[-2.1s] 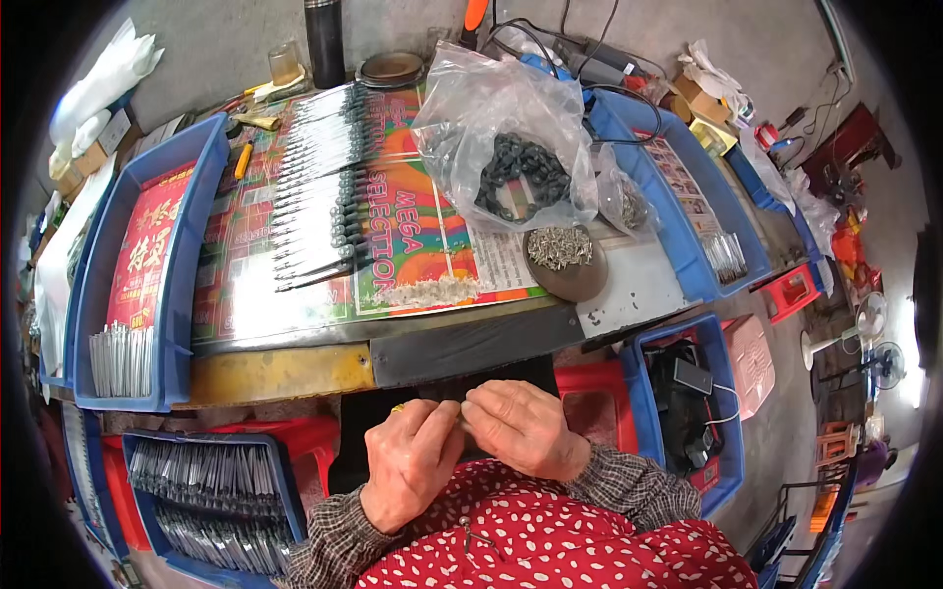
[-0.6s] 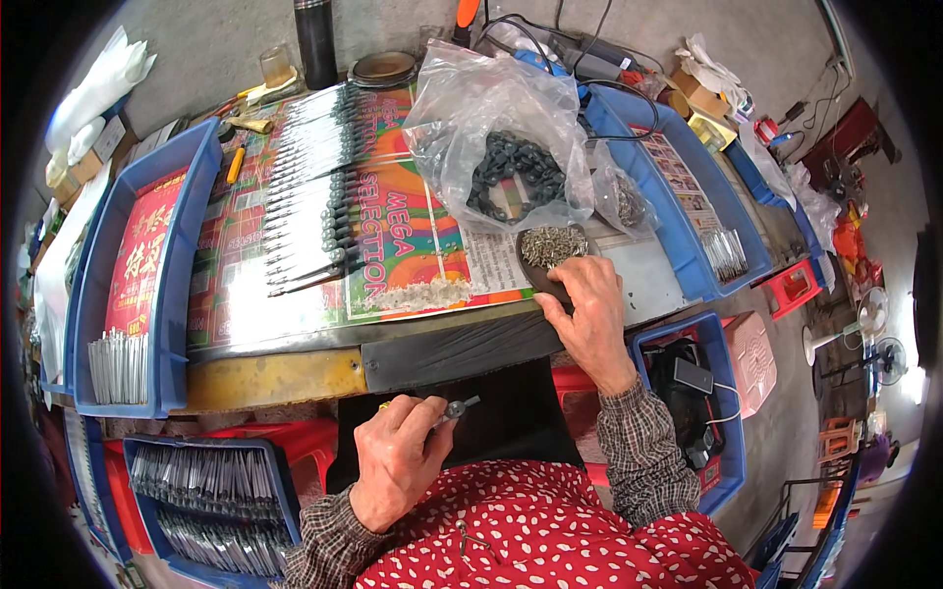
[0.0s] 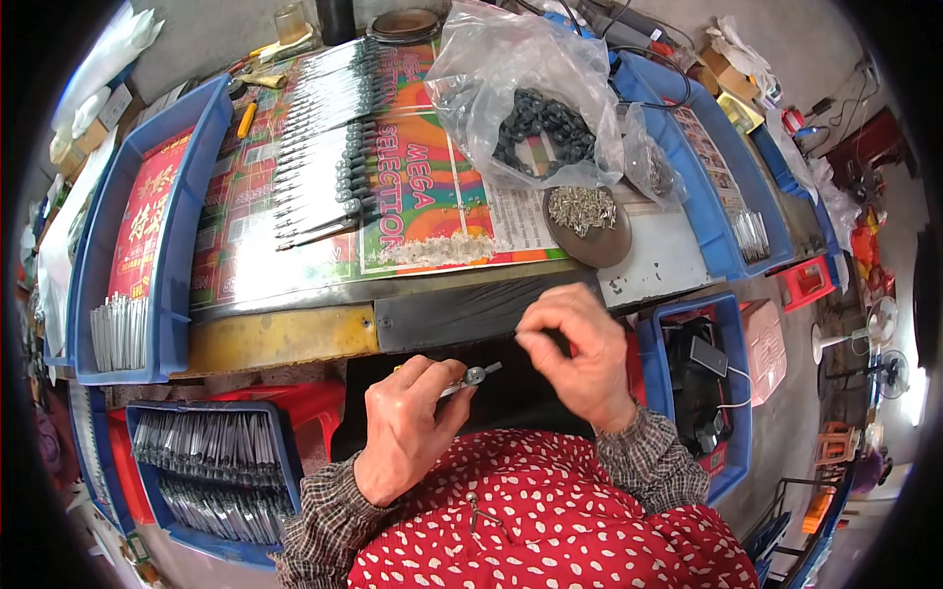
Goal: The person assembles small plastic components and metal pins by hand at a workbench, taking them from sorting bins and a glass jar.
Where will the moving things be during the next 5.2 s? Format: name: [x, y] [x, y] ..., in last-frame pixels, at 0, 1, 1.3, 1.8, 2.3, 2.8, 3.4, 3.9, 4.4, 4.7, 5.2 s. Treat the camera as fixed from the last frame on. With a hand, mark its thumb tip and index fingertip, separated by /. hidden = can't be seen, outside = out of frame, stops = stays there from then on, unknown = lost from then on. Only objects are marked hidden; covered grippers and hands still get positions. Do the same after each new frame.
gold jar lid: [701, 80] [701, 80] [701, 80] [701, 80] [701, 80] [701, 80] [701, 80] [701, 80] [708, 87] [704, 85] [731, 79]
metal compass with dark plastic head: [466, 380] [462, 379] [454, 362] [332, 176] [335, 131] [335, 124] hidden hidden hidden hidden hidden
left hand: [462, 388]/[458, 369] [452, 395]/[452, 369] [448, 376]/[449, 352] [313, 196]/[320, 167] [330, 145]/[342, 125] [332, 140]/[344, 122] [347, 162]/[364, 138] [466, 342]/[475, 291] [456, 342]/[453, 310] stops
right hand: [524, 335]/[531, 323] [480, 389]/[475, 376] [480, 378]/[472, 359] [511, 336]/[509, 324] [497, 341]/[498, 328] [492, 357]/[488, 330] [673, 175]/[677, 162] [712, 105]/[725, 106] [695, 86]/[718, 95] [687, 77]/[715, 86] [707, 69]/[730, 74]

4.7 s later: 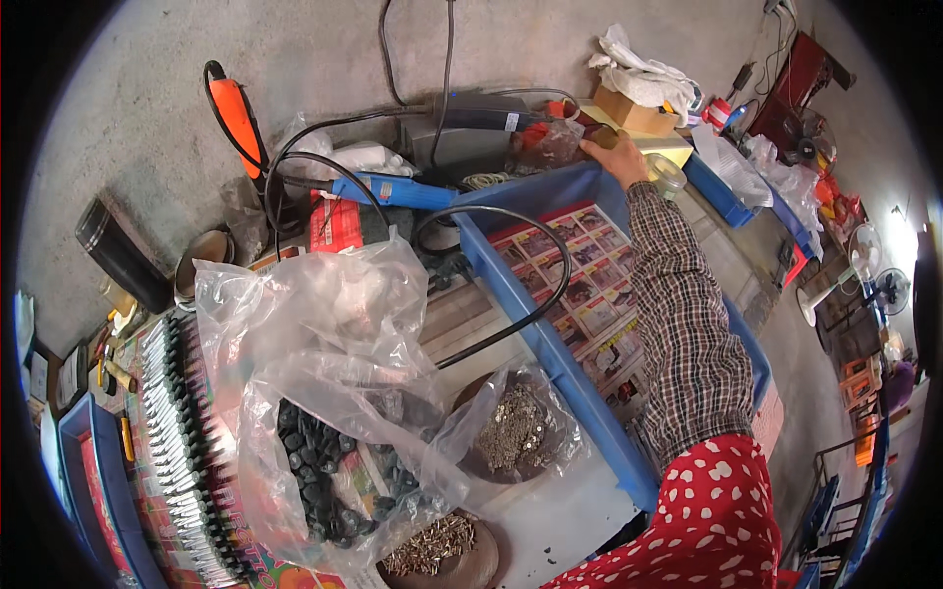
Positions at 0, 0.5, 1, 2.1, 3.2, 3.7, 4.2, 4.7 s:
clear jar of brown pieces: [586, 138] [608, 121] [604, 200] hidden outside outside outside outside
gold jar lid: [603, 140] [637, 118] [656, 160] outside outside outside outside [559, 521]
right hand: [578, 142]/[617, 132] [600, 120]/[632, 110] [636, 186]/[651, 117] outside outside outside outside [544, 520]/[577, 469]

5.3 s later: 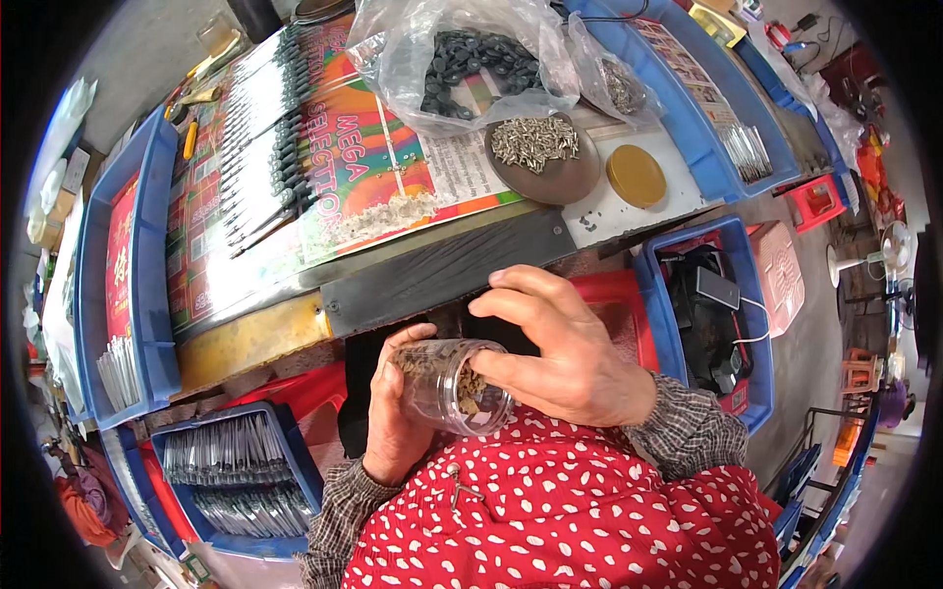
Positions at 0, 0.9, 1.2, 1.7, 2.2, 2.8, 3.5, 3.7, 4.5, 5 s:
left hand: [386, 362]/[425, 327] [394, 367]/[418, 332] [393, 367]/[417, 333] [391, 369]/[413, 332] [380, 368]/[413, 332] [362, 373]/[410, 336] [378, 376]/[419, 337] [381, 372]/[419, 338] [391, 376]/[419, 337] unknown
right hand: [505, 376]/[489, 356] [479, 374]/[473, 354] [478, 375]/[472, 355] [479, 374]/[473, 353] [486, 390]/[480, 368] outside [476, 392]/[461, 361] [471, 387]/[457, 360] [479, 386]/[472, 364] [481, 387]/[475, 366]

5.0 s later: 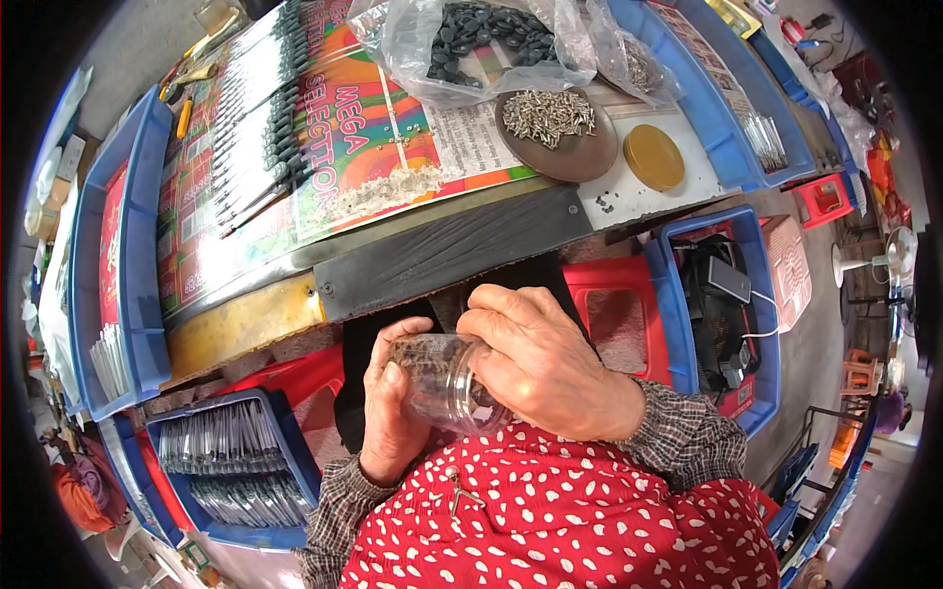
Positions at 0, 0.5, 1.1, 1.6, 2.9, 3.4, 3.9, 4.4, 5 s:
clear jar of brown pieces: [447, 381] [447, 380] [448, 377] [450, 377] [447, 375] [461, 378] [461, 377] [464, 371] [455, 370]
gold jar lid: [654, 158] [654, 158] [654, 158] [654, 158] [654, 158] [654, 158] [647, 164] [608, 286] [501, 375]
right hand: [487, 379]/[481, 355] [493, 373]/[490, 354] [497, 373]/[495, 347] [501, 375]/[500, 352] [588, 485]/[557, 456] outside [626, 182]/[662, 134] [581, 333]/[607, 226] [495, 422]/[474, 339]

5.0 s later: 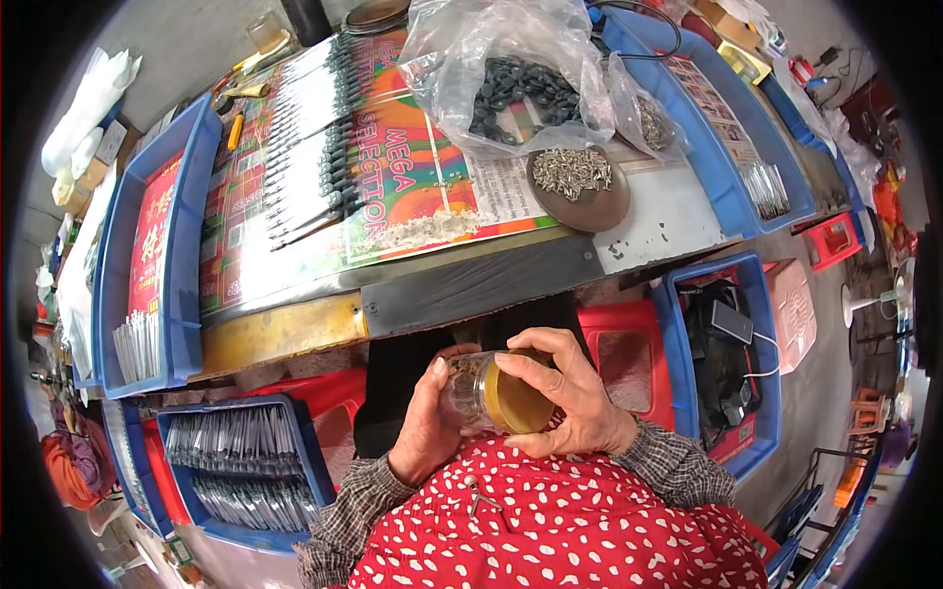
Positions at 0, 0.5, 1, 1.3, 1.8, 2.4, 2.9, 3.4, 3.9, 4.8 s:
clear jar of brown pieces: [474, 392] [479, 390] [476, 386] [480, 388] [479, 378] [492, 377] [492, 379] [494, 381] [540, 371] [724, 22]
gold jar lid: [519, 393] [520, 389] [517, 392] [522, 395] [522, 382] [539, 380] [539, 380] [542, 384] [597, 377] [742, 30]
left hand: [437, 357]/[475, 351] [445, 359]/[481, 353] [450, 362]/[480, 361] [450, 358]/[484, 361] [449, 355]/[476, 355] [466, 359]/[479, 346] [476, 365]/[475, 344] [467, 359]/[479, 345] [499, 369]/[508, 331] [463, 331]/[462, 296]
right hand: [509, 438]/[498, 359] [505, 436]/[487, 372] [493, 435]/[481, 379] [496, 434]/[481, 387] [485, 414]/[498, 348] [505, 415]/[527, 322] [519, 381]/[530, 339] [512, 413]/[519, 336] [558, 407]/[571, 316] [720, 34]/[754, 29]

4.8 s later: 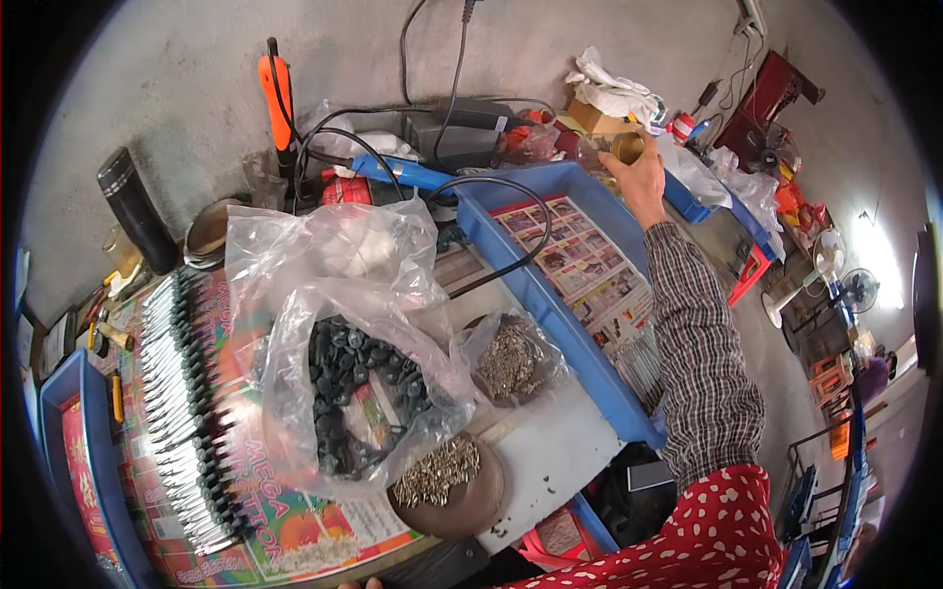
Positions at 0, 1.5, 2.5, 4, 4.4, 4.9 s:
clear jar of brown pieces: [606, 150] [561, 147] [587, 154] hidden hidden hidden
gold jar lid: [628, 149] [576, 147] [601, 158] hidden hidden hidden
slim silver metal leg: hidden hidden [603, 340] [665, 328] [592, 428] [529, 506]
left hand: outside/[373, 581] outside [359, 581]/[359, 570] outside unknown
right hand: [600, 157]/[639, 132] [567, 160]/[586, 142] [619, 344]/[607, 334] [666, 326]/[670, 329] [590, 422]/[596, 420] [524, 499]/[534, 495]

